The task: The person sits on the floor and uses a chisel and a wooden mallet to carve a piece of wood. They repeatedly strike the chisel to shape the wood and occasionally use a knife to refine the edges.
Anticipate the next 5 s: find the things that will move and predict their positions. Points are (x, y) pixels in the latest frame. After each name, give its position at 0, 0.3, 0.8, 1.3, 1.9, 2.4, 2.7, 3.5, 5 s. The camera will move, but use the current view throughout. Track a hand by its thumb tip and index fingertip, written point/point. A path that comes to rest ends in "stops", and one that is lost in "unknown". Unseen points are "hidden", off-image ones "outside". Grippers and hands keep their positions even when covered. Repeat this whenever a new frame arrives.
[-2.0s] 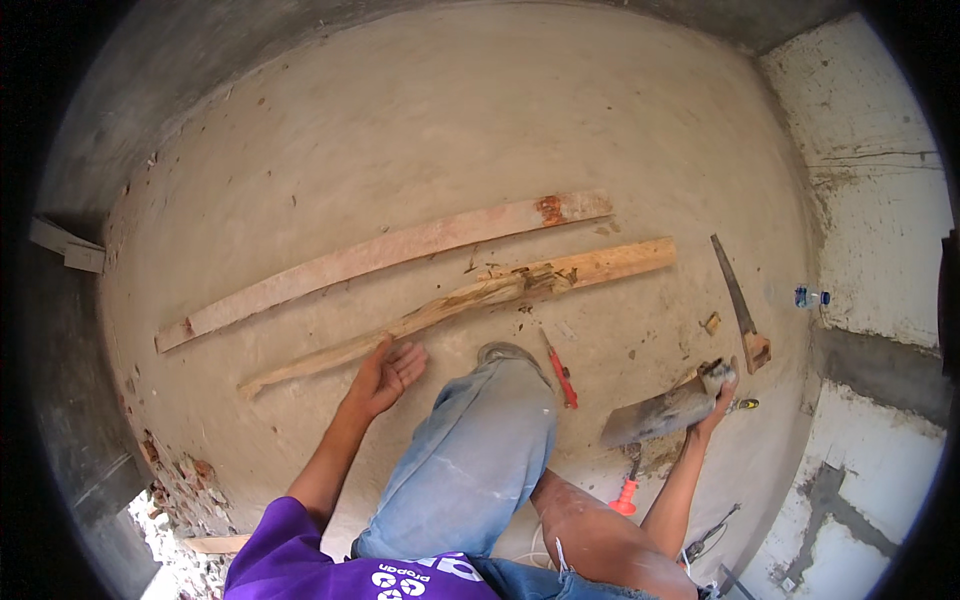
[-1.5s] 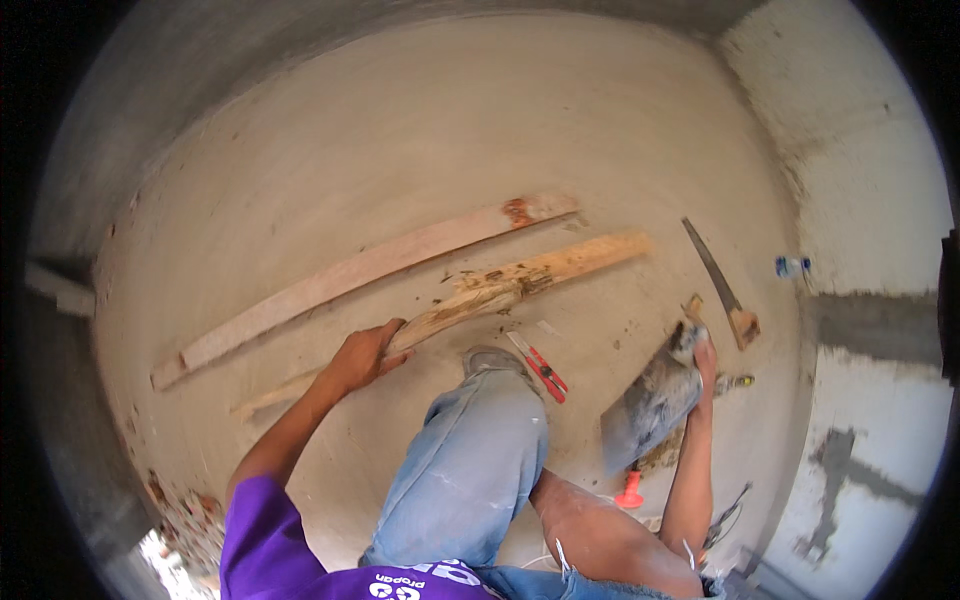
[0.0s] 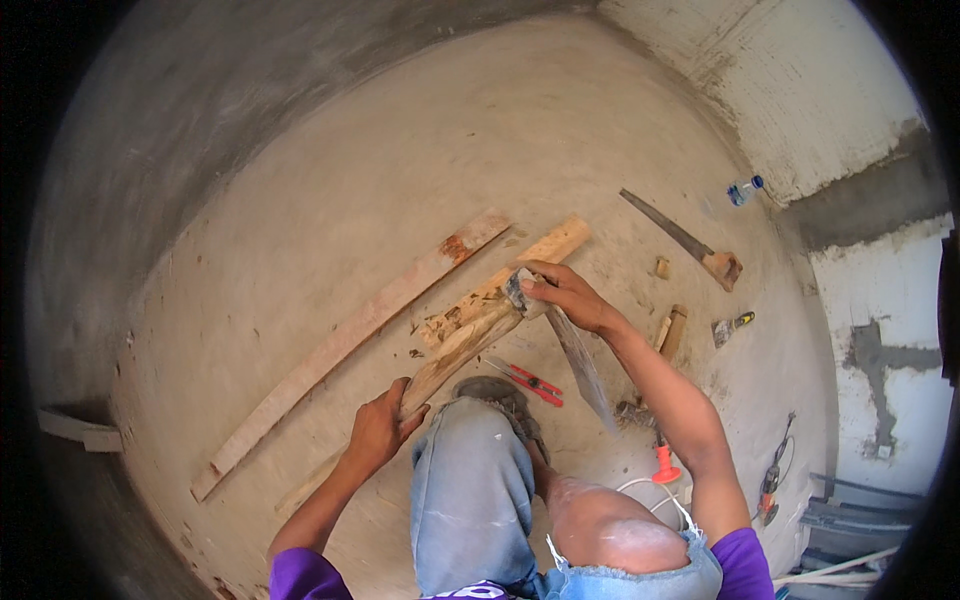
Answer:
long wooden hoe handle: (417, 390) (413, 384) (420, 374) (418, 369) (412, 374) (400, 380) (400, 376) (381, 370) (371, 374)
metal hoe blade: (570, 345) (564, 340) (567, 333) (568, 337) (564, 332) (549, 319) (548, 333) (531, 337) (550, 318)
left hand: (425, 413)/(408, 384) (429, 396)/(409, 368) (439, 382)/(416, 358) (435, 381)/(414, 358) (427, 388)/(401, 365) (422, 401)/(394, 379) (423, 398)/(411, 377) (400, 393)/(387, 389) (448, 374)/(405, 335)
right hand: (524, 284)/(514, 262) (527, 276)/(519, 247) (558, 245)/(531, 241) (569, 234)/(531, 245) (571, 223)/(518, 235) (558, 234)/(510, 242) (544, 254)/(509, 239) (502, 256)/(481, 240) (617, 236)/(577, 225)

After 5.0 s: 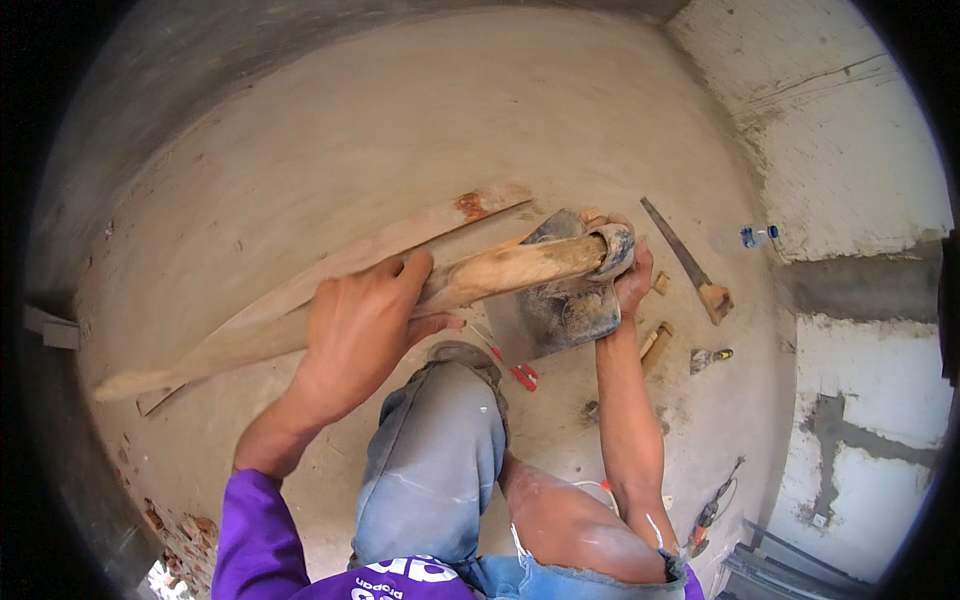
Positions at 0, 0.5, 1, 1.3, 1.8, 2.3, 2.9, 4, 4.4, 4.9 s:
long wooden hoe handle: (367, 309) (182, 378) (214, 472) (206, 476) (208, 472) (198, 458) (181, 474) (172, 453) (216, 464) (224, 415)
metal hoe blade: (558, 297) (377, 313) (314, 358) (309, 359) (310, 358) (284, 355) (242, 421) (325, 356) (342, 340) (221, 462)
left hand: (450, 327)/(414, 275) (281, 353)/(251, 326) (283, 417)/(256, 401) (269, 430)/(244, 403) (276, 418)/(264, 386) (307, 378)/(311, 353) (238, 437)/(222, 418) (347, 383)/(327, 359) (358, 373)/(345, 347) (305, 446)/(245, 379)
right hand: (645, 236)/(607, 214) (436, 226)/(393, 242) (358, 299)/(339, 307) (351, 306)/(335, 312) (362, 308)/(357, 306) (416, 308)/(401, 286) (664, 247)/(646, 206) (194, 485)/(191, 478) (235, 480)/(225, 475) (234, 511)/(175, 447)

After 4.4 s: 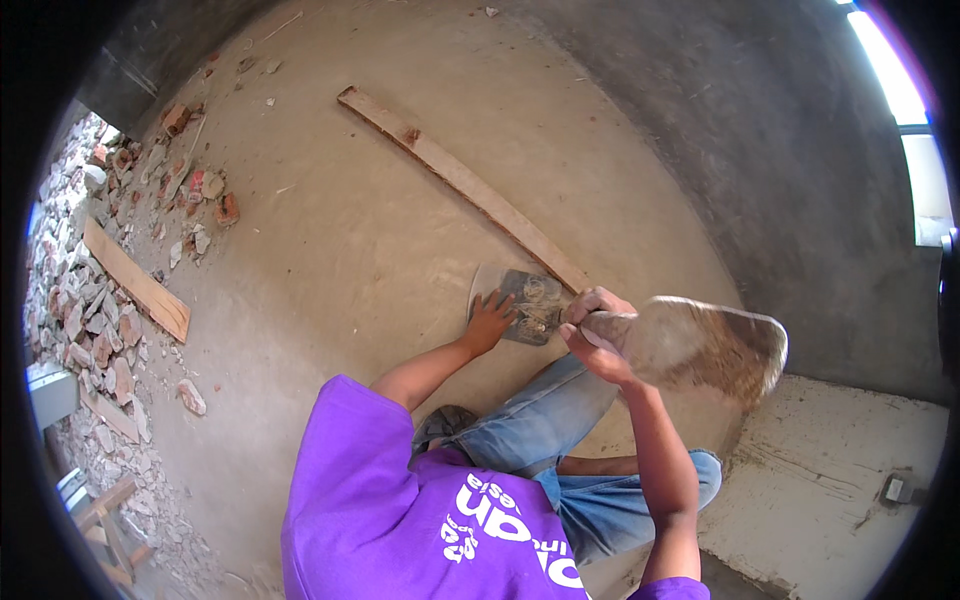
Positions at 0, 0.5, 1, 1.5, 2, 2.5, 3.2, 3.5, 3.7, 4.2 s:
long wooden hoe handle: (622, 330) (617, 312) (569, 338) (557, 353) (536, 358) (517, 347) (459, 276) (444, 246) (466, 247) (508, 243)
metal hoe blade: (521, 306) (533, 294) (617, 279) (604, 274) (612, 301) (605, 335) (540, 329) (506, 301) (505, 310) (510, 283)
left hand: (498, 328)/(516, 310) (567, 355)/(583, 292) (591, 371)/(582, 337) (580, 387)/(569, 353) (554, 389)/(536, 353) (550, 359)/(536, 332) (550, 315)/(555, 298) (541, 306)/(536, 291) (545, 311)/(538, 301) (545, 306)/(538, 292)
right hand: (567, 327)/(584, 325) (614, 357)/(629, 297) (714, 484)/(713, 478) (713, 489)/(707, 487) (714, 488)/(707, 487) (649, 542)/(642, 524) (604, 492)/(591, 480) (575, 493)/(562, 484) (557, 504)/(546, 495) (505, 500)/(494, 490)

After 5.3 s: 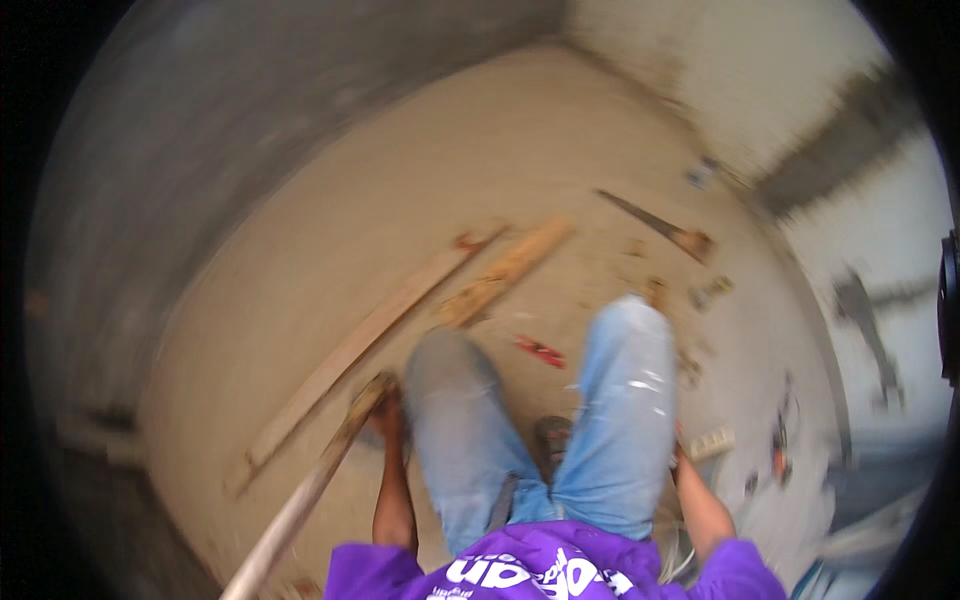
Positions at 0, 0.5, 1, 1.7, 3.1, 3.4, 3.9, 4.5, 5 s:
long wooden hoe handle: (312, 487) (300, 512) (289, 504) (281, 501) (296, 535) stops
metal hoe blade: (378, 420) (369, 439) (368, 438) (370, 470) (367, 417) stops
left hand: (389, 388)/(374, 383) (397, 390)/(384, 388) (408, 422)/(399, 412) (345, 453)/(331, 447) (339, 484)/(315, 468) (346, 488)/(320, 466) (346, 479)/(320, 460) (346, 482)/(323, 471) (350, 482)/(325, 468)
right hand: (637, 412)/(634, 403) (645, 383)/(641, 382) (666, 342)/(655, 340) (504, 311)/(501, 303) (405, 377)/(382, 366) (394, 397)/(368, 387) (402, 395)/(380, 381) (405, 396)/(383, 385) (402, 398)/(391, 397)

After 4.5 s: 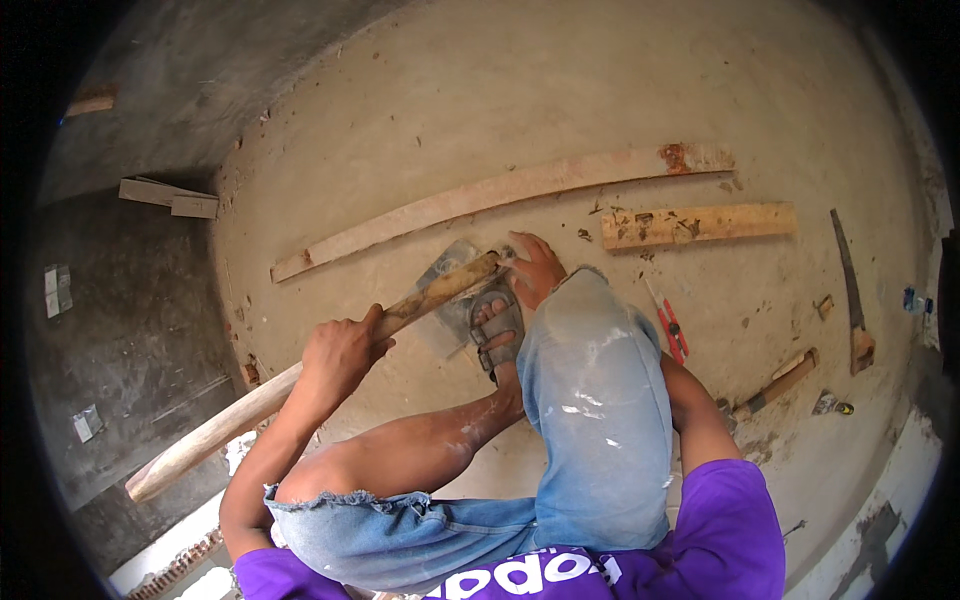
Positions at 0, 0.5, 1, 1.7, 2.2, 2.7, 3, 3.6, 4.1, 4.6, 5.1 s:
long wooden hoe handle: (312, 372) (309, 376) (326, 370) (341, 374) (333, 376) (341, 369) (359, 364) stops
red utility knife: (669, 322) (669, 322) (664, 312) (593, 292) (537, 277) (563, 279) (534, 295) (501, 290) (501, 283) stops
left hand: (390, 343)/(372, 319) (393, 345)/(377, 316) (443, 309)/(444, 277) (468, 291)/(474, 268) (464, 304)/(467, 274) (430, 297)/(424, 280) (463, 301)/(442, 282) (461, 304)/(447, 292) stops
right hand: (514, 276)/(499, 251) (510, 277)/(499, 267) (663, 325)/(671, 311) (660, 327)/(670, 310) (537, 298)/(538, 282) (567, 303)/(564, 289) (533, 303)/(539, 301) (496, 296)/(513, 303) (496, 289)/(513, 300) stops

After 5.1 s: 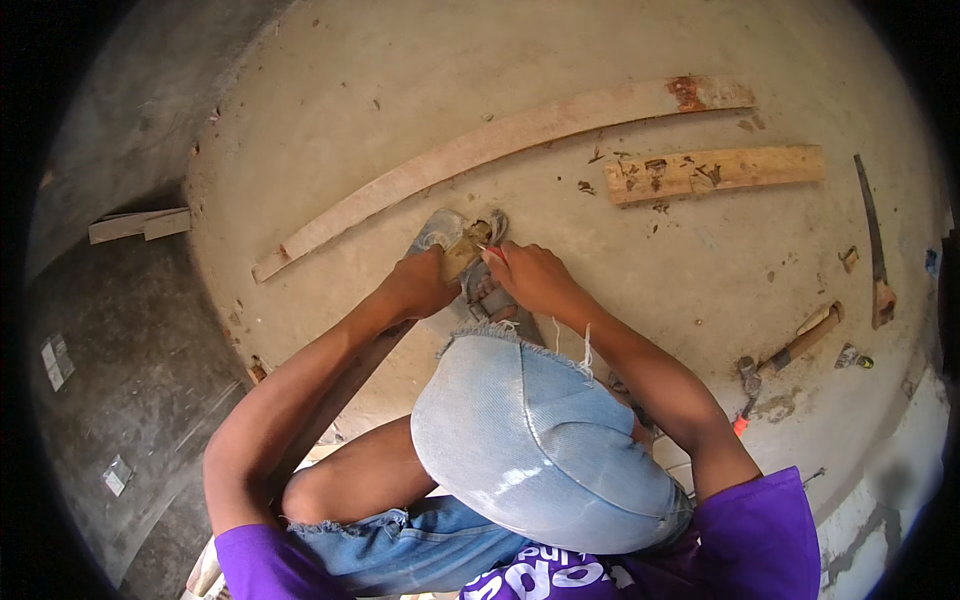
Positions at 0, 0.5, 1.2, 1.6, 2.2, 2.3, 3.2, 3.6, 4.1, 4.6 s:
long wooden hoe handle: (348, 375) (350, 377) (350, 378) (351, 378) (348, 375) (349, 376) (348, 374) (336, 387) (344, 398) (348, 399)
left hand: (456, 286)/(437, 267) (457, 288)/(438, 269) (454, 285)/(435, 266) (452, 282)/(436, 269) (451, 282)/(435, 267) (452, 282)/(435, 267) (452, 285)/(433, 271) (441, 313)/(425, 298) (448, 317)/(434, 303) (449, 314)/(435, 302)
right hand: (489, 259)/(509, 269) (486, 258)/(507, 266) (488, 259)/(508, 270) (490, 257)/(509, 272) (486, 262)/(504, 273) (488, 262)/(507, 272) (488, 265)/(502, 275) (498, 262)/(514, 271) (490, 256)/(510, 264) (490, 239)/(519, 245)

